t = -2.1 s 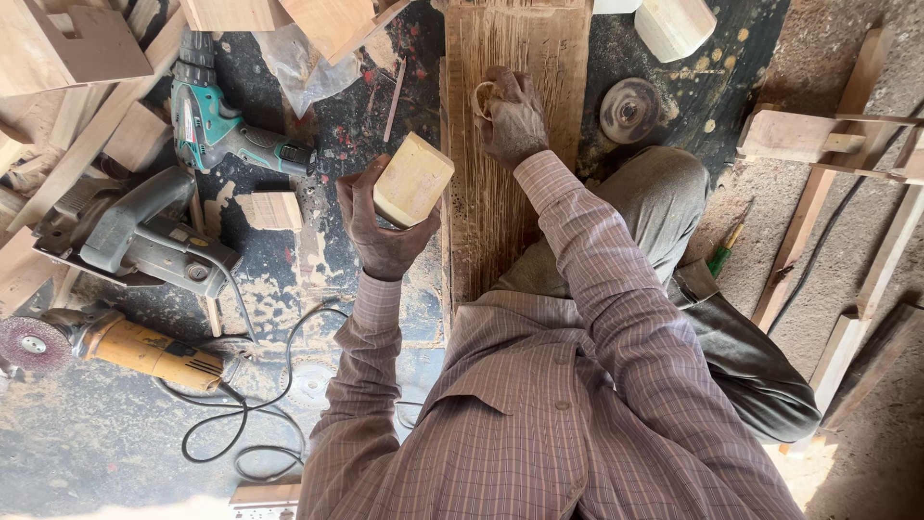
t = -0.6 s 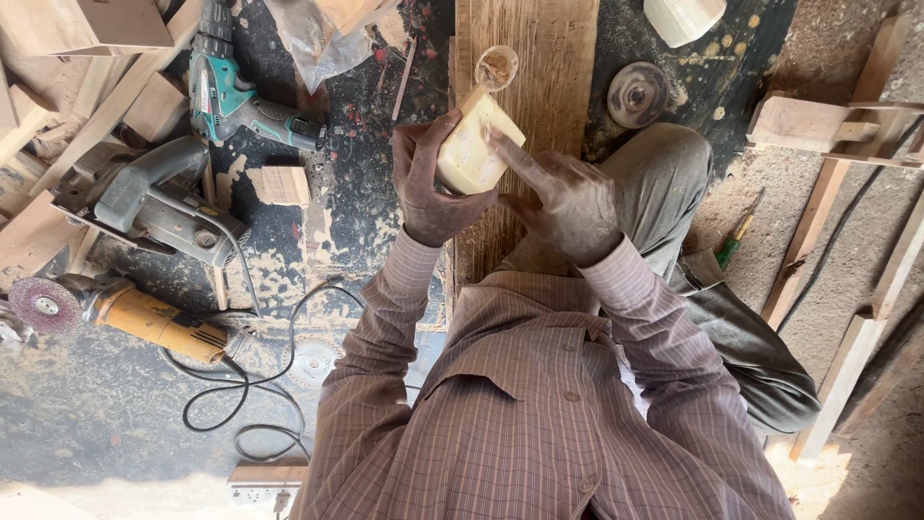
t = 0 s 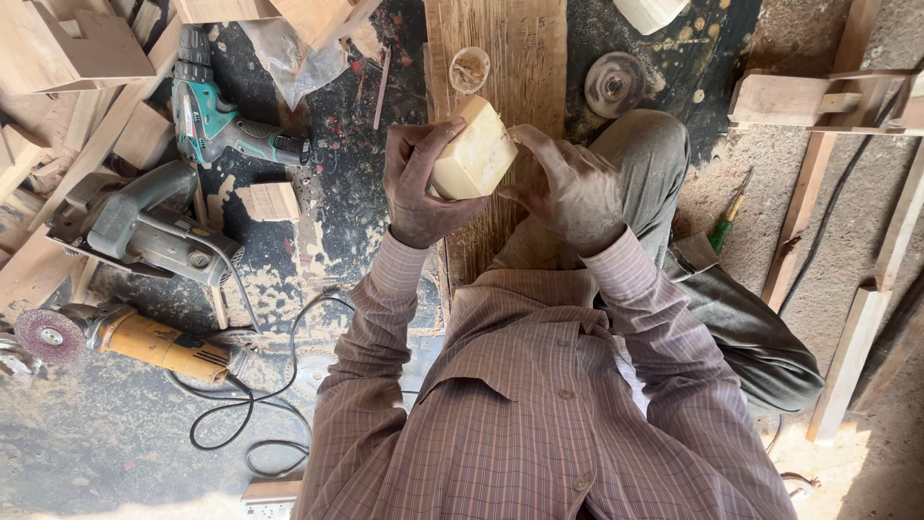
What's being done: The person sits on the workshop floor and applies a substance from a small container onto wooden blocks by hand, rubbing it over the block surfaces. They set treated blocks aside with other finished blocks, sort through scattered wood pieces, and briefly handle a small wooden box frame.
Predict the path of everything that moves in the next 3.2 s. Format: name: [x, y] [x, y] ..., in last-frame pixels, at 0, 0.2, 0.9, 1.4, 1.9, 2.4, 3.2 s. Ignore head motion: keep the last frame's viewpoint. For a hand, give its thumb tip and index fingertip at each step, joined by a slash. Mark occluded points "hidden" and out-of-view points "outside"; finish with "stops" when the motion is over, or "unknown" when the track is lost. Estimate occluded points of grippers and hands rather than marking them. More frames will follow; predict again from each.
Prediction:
pale chamfered wooden block: [472, 149] [479, 147] [524, 150] [642, 177] [751, 196] [729, 212] [772, 126]
left hand: [499, 186]/[457, 123] [494, 176]/[455, 119] [539, 184]/[498, 118] [629, 196]/[614, 151] [711, 219]/[760, 196] [703, 239]/[744, 193] [725, 231]/[717, 209]
right hand: [506, 197]/[525, 130] [512, 185]/[556, 107] [540, 246]/[561, 207] [666, 223]/[732, 158] [775, 218]/[796, 205] [718, 228]/[797, 185] [771, 151]/[821, 80]

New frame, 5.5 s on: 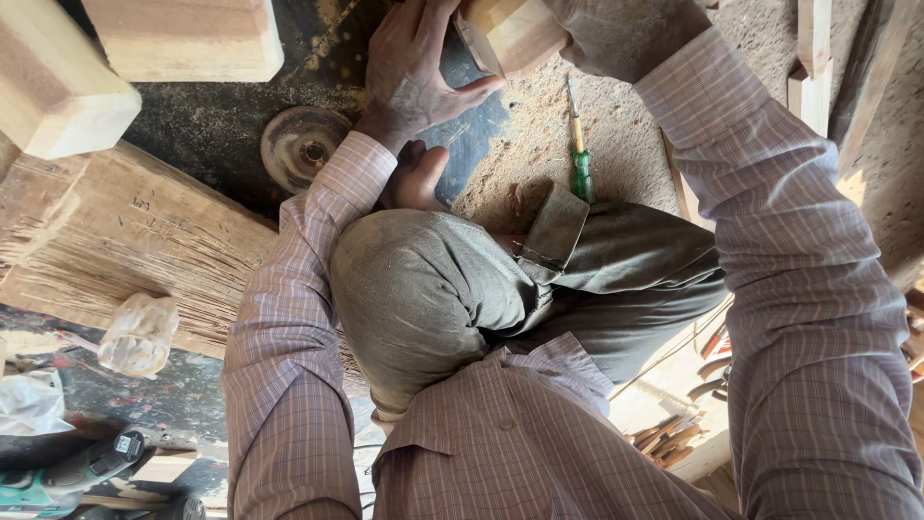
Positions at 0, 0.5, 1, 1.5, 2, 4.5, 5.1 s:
pale chamfered wooden block: [513, 29] [516, 24] [519, 18] [533, 26] [535, 25] hidden [546, 19]
left hand: [498, 81]/outside [493, 77]/outside [509, 79]/outside [517, 87]/[489, 1] [519, 88]/[491, 2] [475, 78]/outside [498, 94]/outside

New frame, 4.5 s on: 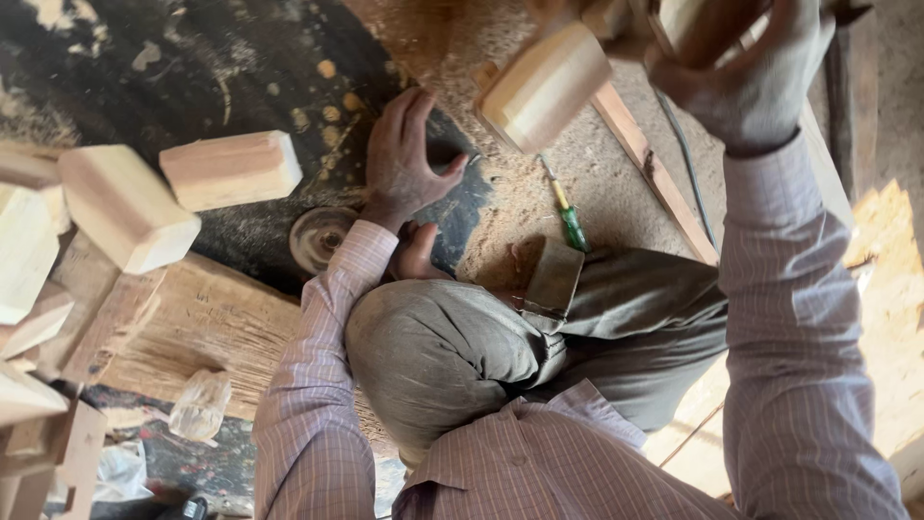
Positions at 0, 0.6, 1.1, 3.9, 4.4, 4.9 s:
left hand: [469, 159]/[429, 90] [490, 169]/[457, 99] [475, 159]/[440, 101] [477, 168]/[433, 91] stops

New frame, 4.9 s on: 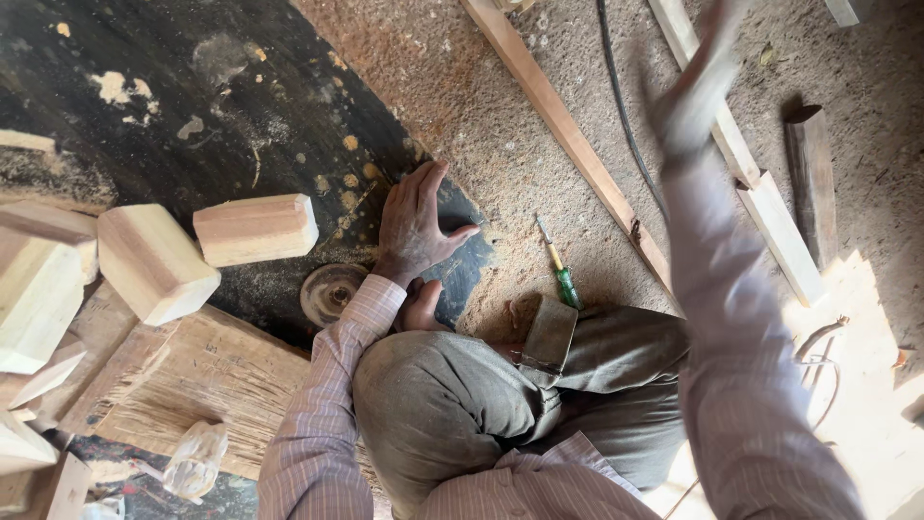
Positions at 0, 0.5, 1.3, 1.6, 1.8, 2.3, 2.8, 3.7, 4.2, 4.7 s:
wooden box frame with extended base: hidden hidden outside outside outside outside outside [524, 259] [555, 199] outside
left hand: [476, 229]/[441, 161] [472, 221]/[442, 156] [384, 242]/[351, 207] [95, 442]/outside [44, 447]/outside [93, 509]/outside outside [420, 353]/[384, 358] [421, 347]/[386, 345] [422, 360]/[383, 358]
right hand: [602, 83]/[692, 27] [589, 225]/[618, 181] [573, 273]/[605, 232] [573, 255]/[607, 211] [572, 257]/[606, 212] [569, 257]/[603, 214] [525, 326]/[602, 258] [591, 184]/[590, 167] [654, 159]/[732, 117] [808, 263]/[833, 167]

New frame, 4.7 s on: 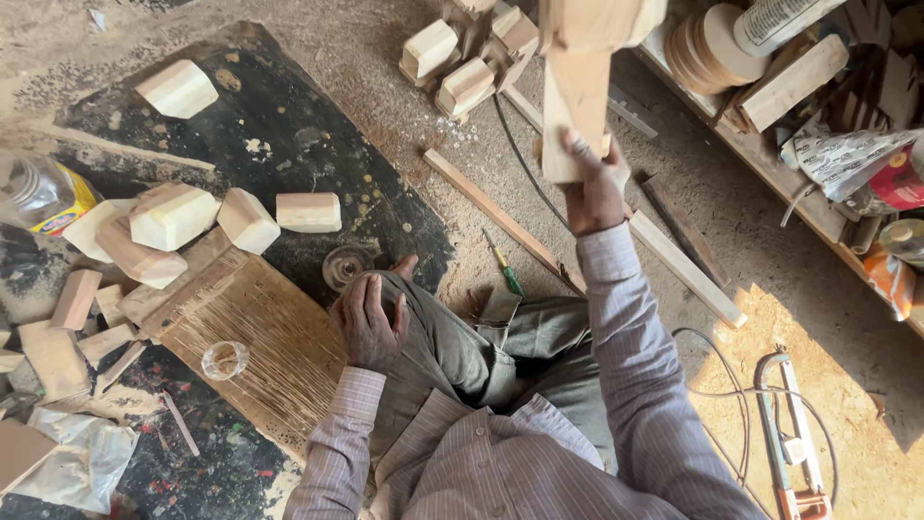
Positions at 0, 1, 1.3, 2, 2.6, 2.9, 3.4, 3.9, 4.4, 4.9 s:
wooden box frame with extended base: [585, 65] [441, 208] [433, 215] stops
left hand: [402, 296]/[374, 275] [398, 298]/[372, 275] [398, 299]/[371, 276] [397, 299]/[370, 275] [383, 297]/[356, 276] [378, 297]/[353, 275] [335, 315]/[306, 303] [336, 389]/[303, 377] [303, 361]/[246, 359] [286, 339]/[236, 358]
right hand: [569, 135]/[579, 113] [446, 252]/[483, 235] [442, 256]/[484, 246] [442, 248]/[480, 238] [555, 214]/[564, 206] outside [562, 256]/[593, 231] [518, 289]/[542, 256] [527, 283]/[549, 251] [529, 282]/[550, 250]

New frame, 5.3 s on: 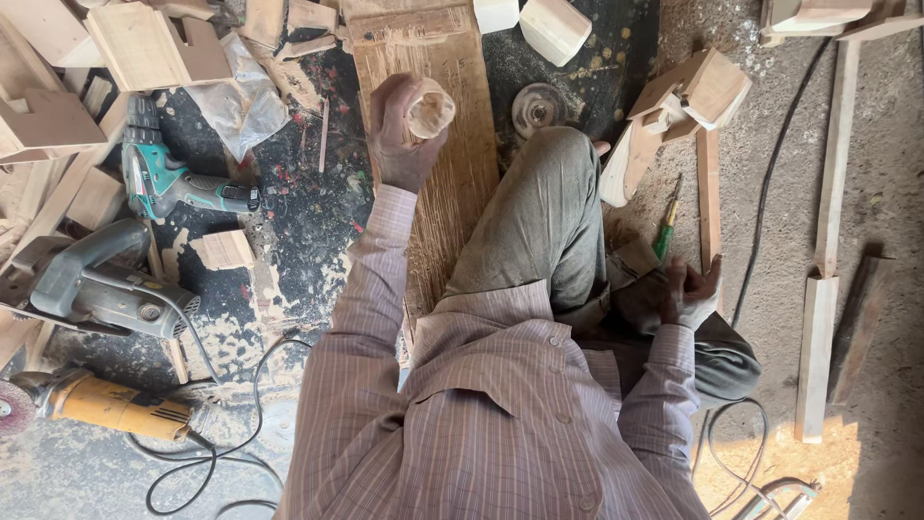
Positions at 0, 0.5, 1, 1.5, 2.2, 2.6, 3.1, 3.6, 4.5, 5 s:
small clear plastic cup: [429, 114] [548, 183] [577, 253] [576, 258] [580, 261] [588, 263] [593, 284] [599, 285] [608, 245] [579, 248]
left hand: [448, 111]/[417, 81] [542, 197]/[570, 137] [572, 291]/[613, 225] [564, 276]/[612, 236] [581, 283]/[618, 228] [591, 301]/[627, 222] [602, 294]/[627, 244] [601, 321]/[634, 246] [601, 214]/[627, 195] [580, 221]/[594, 208]
right hand: [679, 256]/[724, 249] [589, 291]/[649, 247] [557, 294]/[590, 242] [581, 274]/[593, 252] [555, 286]/[570, 258] [543, 321]/[583, 265] [564, 293]/[596, 277] [555, 324]/[588, 291] [539, 302]/[575, 263] [518, 343]/[543, 231]

